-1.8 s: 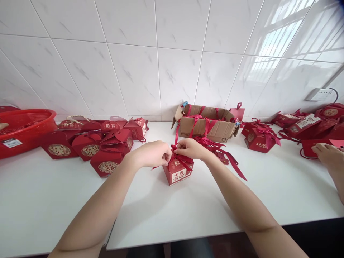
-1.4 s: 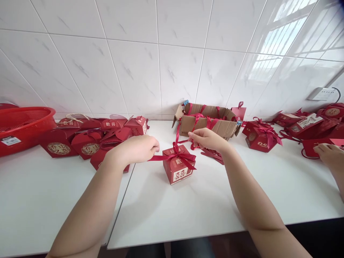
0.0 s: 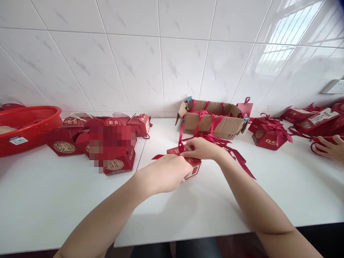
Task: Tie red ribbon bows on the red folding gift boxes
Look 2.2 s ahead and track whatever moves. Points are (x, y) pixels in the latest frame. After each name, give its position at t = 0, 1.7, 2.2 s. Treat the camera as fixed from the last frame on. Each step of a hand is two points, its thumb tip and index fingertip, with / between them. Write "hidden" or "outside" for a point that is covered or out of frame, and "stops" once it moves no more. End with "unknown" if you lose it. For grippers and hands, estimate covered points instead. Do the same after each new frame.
left hand: (174, 178)/(177, 182) (158, 162)/(157, 153) (172, 153)/(165, 156)
right hand: (181, 156)/(196, 151) (214, 163)/(200, 131) (215, 159)/(199, 140)

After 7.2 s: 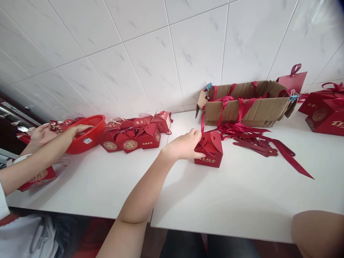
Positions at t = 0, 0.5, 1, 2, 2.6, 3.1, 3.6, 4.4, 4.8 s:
red gift box with cord handle: (209, 149) (208, 148) (208, 143) (200, 148) (195, 147) (195, 147) (193, 146) stops
long red satin ribbon: hidden hidden hidden hidden (228, 171) (242, 118) (225, 142) (218, 151) (218, 151)
left hand: (203, 156)/(198, 144) (197, 162)/(191, 164) (213, 154)/(197, 134) (197, 159)/(188, 138) (192, 157)/(185, 141) (194, 157)/(186, 139) (194, 155)/(181, 134) (195, 157)/(183, 136) (195, 157)/(183, 136)

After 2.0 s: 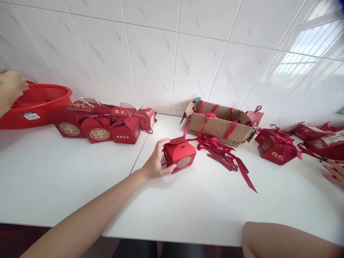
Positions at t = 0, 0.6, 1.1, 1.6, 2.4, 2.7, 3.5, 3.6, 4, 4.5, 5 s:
red gift box with cord handle: (180, 155) (175, 152) (175, 153) (174, 151) (172, 152) (173, 151) stops
long red satin ribbon: hidden (200, 181) (222, 135) (204, 153) (196, 160) (196, 160) (191, 166) (192, 168) stops
left hand: (174, 165)/(171, 142) (170, 163)/(167, 144) (172, 162)/(168, 143) (172, 160)/(165, 137) (173, 162)/(167, 138) stops

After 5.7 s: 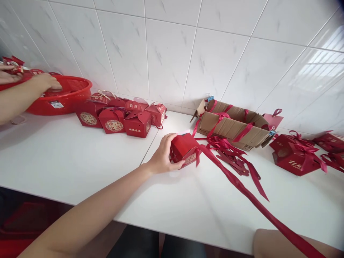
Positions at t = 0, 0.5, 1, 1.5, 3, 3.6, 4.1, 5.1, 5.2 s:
red gift box with cord handle: (184, 150) (187, 153) (188, 156) (188, 157) (187, 156) (184, 151) stops
long red satin ribbon: (201, 162) (200, 158) (202, 157) (195, 155) (195, 149) (195, 149) (204, 145) (203, 136) (202, 136)
left hand: (183, 162)/(180, 135) (184, 166)/(182, 136) (186, 171)/(187, 139) (185, 172)/(188, 140) (185, 170)/(187, 140) (185, 161)/(181, 139) (188, 130)/(189, 131) (188, 134)/(169, 137) (188, 135)/(169, 136)

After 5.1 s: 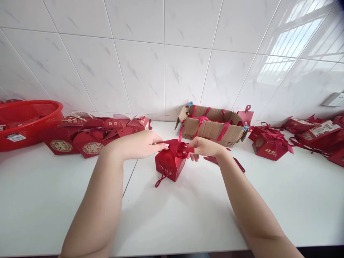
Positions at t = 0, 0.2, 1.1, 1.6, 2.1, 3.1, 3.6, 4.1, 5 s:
red gift box with cord handle: (170, 161) (170, 161) (170, 162) (181, 202) (176, 175) (166, 188) (168, 193) (169, 192) (171, 194)
long red satin ribbon: (178, 148) (177, 148) (177, 147) (153, 162) (149, 151) (175, 161) hidden hidden (148, 169)
right hand: (186, 156)/(190, 161) (184, 151)/(183, 153) (218, 112)/(213, 122) (245, 108)/(237, 118) (242, 107)/(234, 114) (209, 104)/(209, 101) (210, 105)/(209, 104) (217, 102)/(213, 105) (237, 101)/(236, 98)

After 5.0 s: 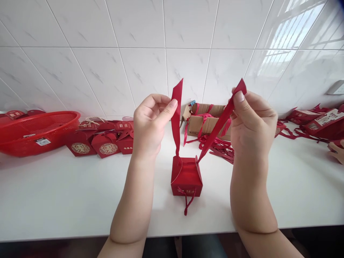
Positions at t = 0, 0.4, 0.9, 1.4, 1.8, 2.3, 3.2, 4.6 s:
red gift box with cord handle: (187, 177) (196, 178) (189, 175) (192, 176) (193, 175) (194, 176) (194, 175) (191, 177)
long red satin ribbon: (178, 147) (185, 147) (179, 145) (183, 144) (182, 144) (182, 143) (184, 145) (194, 127)
left hand: (177, 100)/(171, 103) (180, 97)/(174, 102) (177, 98)/(172, 101) (183, 102)/(178, 103) (179, 99)/(174, 99) (179, 98)/(175, 100) (186, 100)/(181, 102) (203, 107)/(196, 103)
right hand: (237, 96)/(236, 94) (234, 96)/(235, 91) (223, 94)/(225, 91) (229, 94)/(229, 93) (229, 94)/(229, 92) (221, 94)/(220, 92) (232, 90)/(229, 89) (208, 97)/(202, 102)

